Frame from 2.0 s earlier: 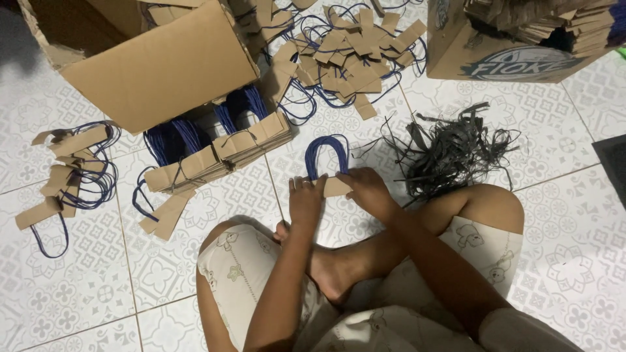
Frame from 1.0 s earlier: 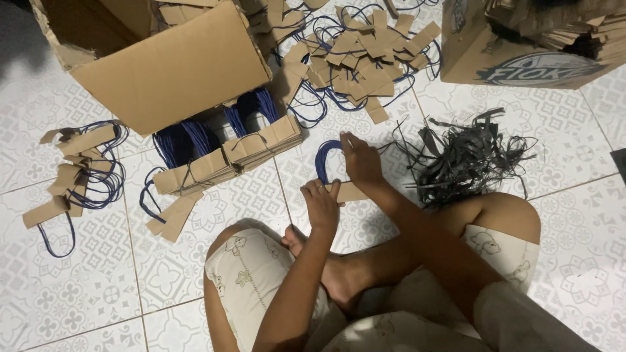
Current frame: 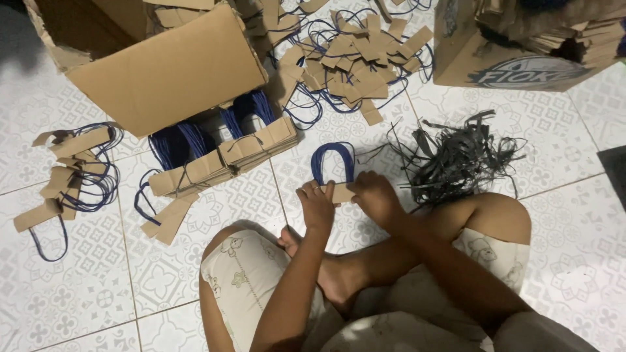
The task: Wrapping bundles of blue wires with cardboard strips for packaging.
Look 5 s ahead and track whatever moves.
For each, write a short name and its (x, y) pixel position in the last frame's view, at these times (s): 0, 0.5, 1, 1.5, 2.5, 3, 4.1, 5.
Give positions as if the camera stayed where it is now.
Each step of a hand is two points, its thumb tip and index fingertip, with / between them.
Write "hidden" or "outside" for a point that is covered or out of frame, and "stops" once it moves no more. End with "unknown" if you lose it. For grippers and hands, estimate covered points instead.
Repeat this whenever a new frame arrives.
left hand: (337, 203)/(328, 185) (338, 204)/(329, 183) (332, 208)/(330, 185) (340, 206)/(329, 187) (327, 223)/(314, 169) (331, 213)/(309, 186) (326, 201)/(299, 184) (322, 217)/(310, 189)
right hand: (353, 201)/(352, 189) (354, 200)/(354, 192) (352, 207)/(340, 180) (350, 202)/(347, 183) (359, 212)/(359, 161) (358, 206)/(357, 181) (369, 177)/(375, 175) (361, 207)/(359, 175)

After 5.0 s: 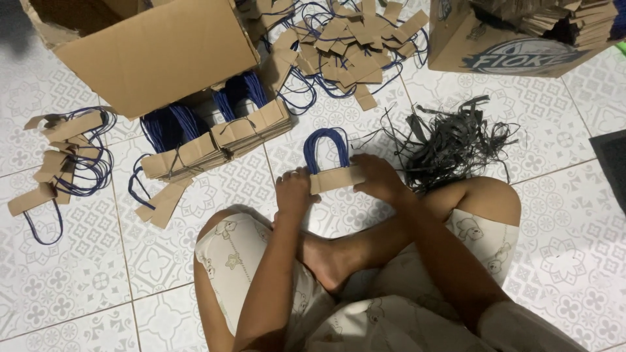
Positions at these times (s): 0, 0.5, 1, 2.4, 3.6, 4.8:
left hand: (316, 200)/(304, 172) (315, 198)/(303, 178) (351, 199)/(341, 161) (343, 194)/(350, 168) (341, 190)/(347, 173) (341, 188)/(350, 171)
right hand: (354, 190)/(352, 158) (356, 191)/(352, 168) (357, 189)/(353, 168) (332, 143)/(335, 124) (343, 144)/(353, 124) (319, 135)/(320, 139)

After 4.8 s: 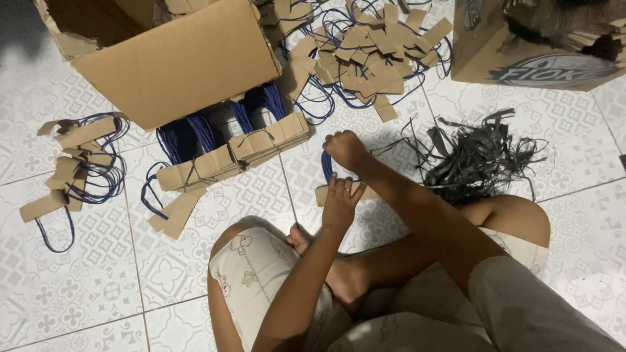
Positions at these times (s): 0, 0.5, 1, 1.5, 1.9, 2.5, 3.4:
left hand: (353, 198)/(363, 182) (353, 196)/(365, 178) (353, 197)/(364, 179) (355, 199)/(358, 178) (343, 209)/(337, 164) (354, 212)/(347, 179) (333, 212)/(316, 170)
right hand: (332, 144)/(334, 148) (354, 151)/(359, 149) (357, 153)/(360, 150) (350, 166)/(363, 154) (375, 192)/(381, 162) (376, 212)/(360, 182) (369, 203)/(373, 166)

